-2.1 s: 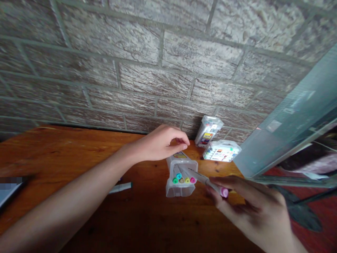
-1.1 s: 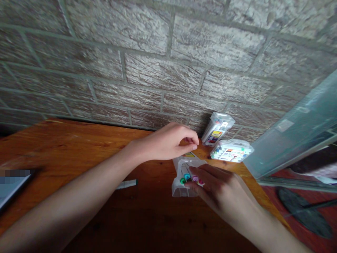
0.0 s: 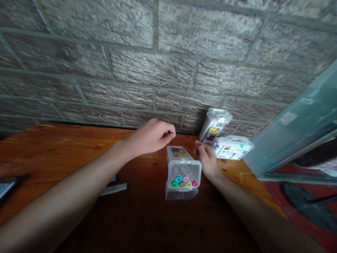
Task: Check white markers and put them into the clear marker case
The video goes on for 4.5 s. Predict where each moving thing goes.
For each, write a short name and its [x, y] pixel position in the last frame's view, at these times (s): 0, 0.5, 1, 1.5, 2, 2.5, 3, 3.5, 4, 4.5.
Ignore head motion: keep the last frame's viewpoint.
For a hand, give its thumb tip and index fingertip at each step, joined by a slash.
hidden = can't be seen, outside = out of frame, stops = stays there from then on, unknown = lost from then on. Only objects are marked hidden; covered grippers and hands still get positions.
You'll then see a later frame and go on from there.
white marker with red ends: hidden [155, 145] [155, 145] [155, 145] [154, 146] [154, 144] [151, 141] [148, 117] [148, 110] [154, 115]
left hand: [172, 135]/[171, 142] [152, 136]/[153, 140] [141, 151]/[143, 152] [138, 144]/[142, 148] [138, 145]/[138, 150] [142, 148]/[143, 150] [136, 143]/[139, 145] [136, 131]/[135, 131] [136, 127]/[134, 128] [135, 122]/[131, 128]
right hand: [196, 140]/[196, 155] [191, 140]/[195, 156] [190, 141]/[194, 156] [190, 141]/[195, 157] [189, 142]/[193, 157] [188, 142]/[193, 158] stops

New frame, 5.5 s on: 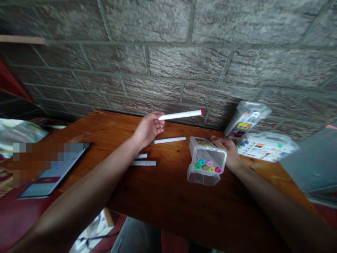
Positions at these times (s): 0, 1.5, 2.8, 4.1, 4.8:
white marker with red ends: [181, 115] [209, 130] [210, 146] [211, 148] [214, 149]
left hand: [161, 117]/[162, 115] [187, 133]/[189, 127] [193, 143]/[194, 140] [199, 151]/[199, 142] [193, 146]/[196, 141]
right hand: [210, 136]/[212, 151] [229, 128]/[226, 126] [235, 149]/[230, 144] [233, 149]/[230, 145] [237, 153]/[233, 147]

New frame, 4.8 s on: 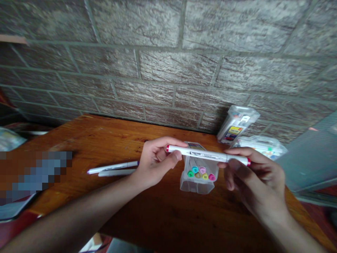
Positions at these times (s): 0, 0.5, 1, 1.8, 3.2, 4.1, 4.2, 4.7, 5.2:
white marker with red ends: [206, 155] [206, 156] [205, 155] [205, 153] [202, 145] stops
left hand: [184, 153]/[188, 147] [186, 152]/[187, 149] [181, 150]/[184, 147] [179, 149]/[184, 146] [173, 139]/[182, 135] [170, 138]/[181, 133] [170, 138]/[181, 133] [167, 138]/[180, 133] [172, 137]/[181, 136]
right hand: [230, 159]/[225, 153] [223, 161]/[224, 156] [227, 159]/[224, 155] [229, 154]/[223, 150] [236, 146]/[226, 142] [238, 150]/[227, 143] [238, 150]/[227, 143] [241, 149]/[227, 144] [236, 149]/[225, 145]

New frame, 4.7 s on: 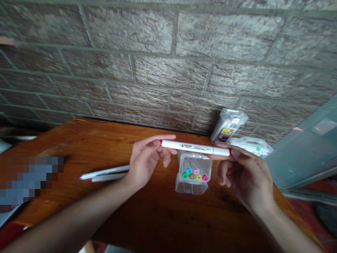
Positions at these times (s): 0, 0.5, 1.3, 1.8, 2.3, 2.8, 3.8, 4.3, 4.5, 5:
white marker with red ends: [195, 148] [195, 148] [196, 147] [196, 148] [197, 154] stops
left hand: [161, 141]/[174, 136] [167, 140]/[175, 138] [164, 140]/[175, 138] [171, 147]/[177, 140] [184, 155]/[181, 150] [182, 153]/[182, 149] [178, 155]/[183, 149] [181, 156]/[181, 151] stops
right hand: [230, 150]/[218, 145] [226, 150]/[216, 146] [230, 147]/[220, 149] [221, 152]/[217, 147] [212, 159]/[218, 156] [214, 157]/[217, 154] [218, 158]/[217, 152] [210, 161]/[216, 154] [213, 160]/[216, 153] [213, 158]/[216, 154]

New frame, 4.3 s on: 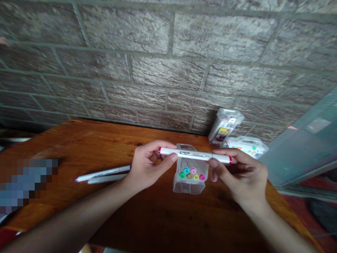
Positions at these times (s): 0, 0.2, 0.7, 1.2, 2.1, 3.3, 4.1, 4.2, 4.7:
white marker with red ends: [194, 155] [195, 154] [195, 154] [195, 153] [196, 150] stops
left hand: [178, 156]/[178, 151] [177, 155]/[178, 151] [178, 155]/[178, 151] [175, 152]/[176, 148] [170, 148]/[172, 144] [165, 142]/[172, 137] [164, 142]/[172, 137] [164, 141]/[172, 137] [169, 144]/[173, 140]
right hand: [207, 160]/[213, 153] [210, 159]/[212, 153] [210, 158]/[212, 154] [216, 156]/[213, 152] [222, 152]/[221, 149] [228, 146]/[218, 143] [229, 146]/[218, 143] [229, 147]/[219, 144] [226, 147]/[221, 148]

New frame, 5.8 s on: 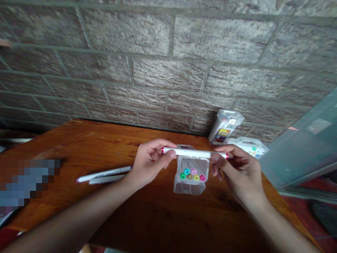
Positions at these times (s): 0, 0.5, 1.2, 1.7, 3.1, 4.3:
left hand: [179, 153]/[177, 150] [179, 154]/[177, 151] [178, 155]/[177, 151] [178, 154]/[177, 150] [180, 153]/[177, 151] [172, 147]/[176, 144]

